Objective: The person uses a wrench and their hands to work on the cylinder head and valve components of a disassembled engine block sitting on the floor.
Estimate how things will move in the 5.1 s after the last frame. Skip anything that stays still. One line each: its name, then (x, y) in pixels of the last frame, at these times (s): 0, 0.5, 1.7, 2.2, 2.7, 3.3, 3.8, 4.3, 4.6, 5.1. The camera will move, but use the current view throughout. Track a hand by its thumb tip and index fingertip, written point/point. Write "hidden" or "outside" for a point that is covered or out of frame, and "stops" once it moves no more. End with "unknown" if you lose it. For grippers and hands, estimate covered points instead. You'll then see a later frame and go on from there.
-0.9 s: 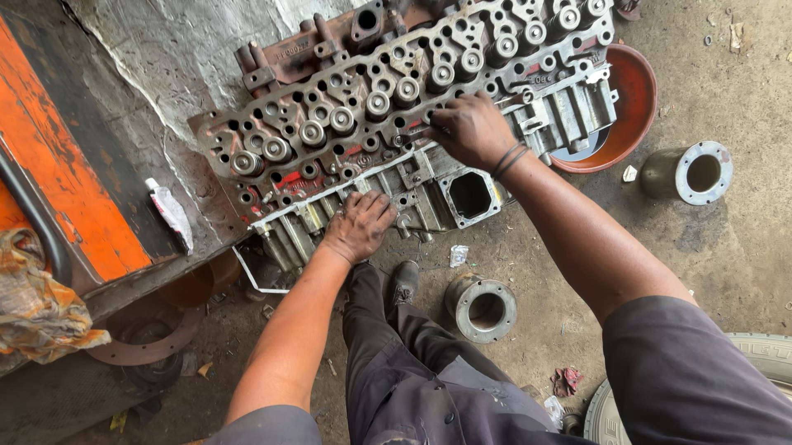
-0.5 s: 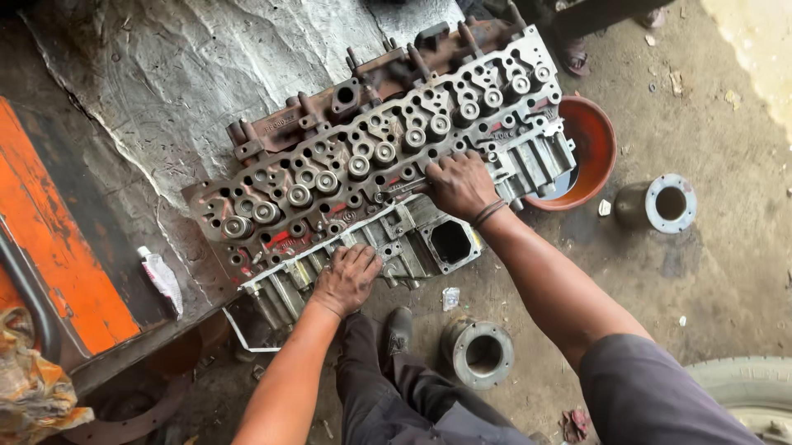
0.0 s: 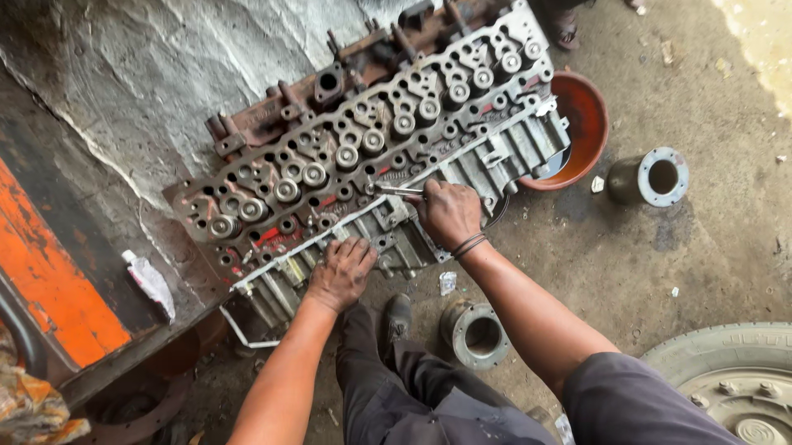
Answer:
long steel socket wrench: (421, 194) (408, 220) (402, 160) (409, 158) (416, 169) (421, 181) (425, 184) (426, 188) (425, 183) (420, 173)
right hand: (407, 197)/(432, 200) (404, 220)/(421, 232) (398, 181)/(405, 152) (397, 177)/(415, 148) (398, 179)/(420, 156) (403, 190)/(426, 172) (400, 195)/(433, 187) (401, 195)/(439, 199) (402, 194)/(438, 190) (400, 181)/(439, 169)

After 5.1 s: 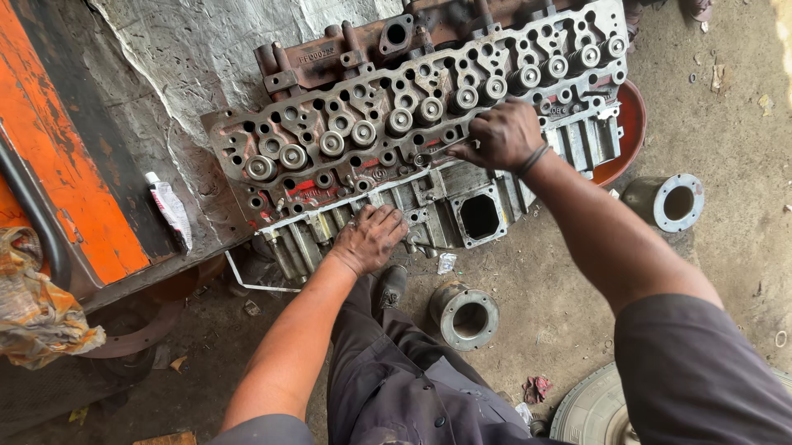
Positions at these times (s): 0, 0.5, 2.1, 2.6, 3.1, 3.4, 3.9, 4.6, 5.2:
long steel socket wrench: (470, 142) (438, 115) (411, 213) (485, 148) (360, 163) (434, 208) (451, 102) (483, 165) (359, 170)
right hand: (448, 146)/(489, 143) (406, 101)/(449, 93) (389, 285)/(387, 274) (536, 137)/(538, 151) (281, 178)/(296, 176) (427, 279)/(435, 284) outside/(479, 10) (535, 160)/(538, 176) (284, 195)/(295, 180)

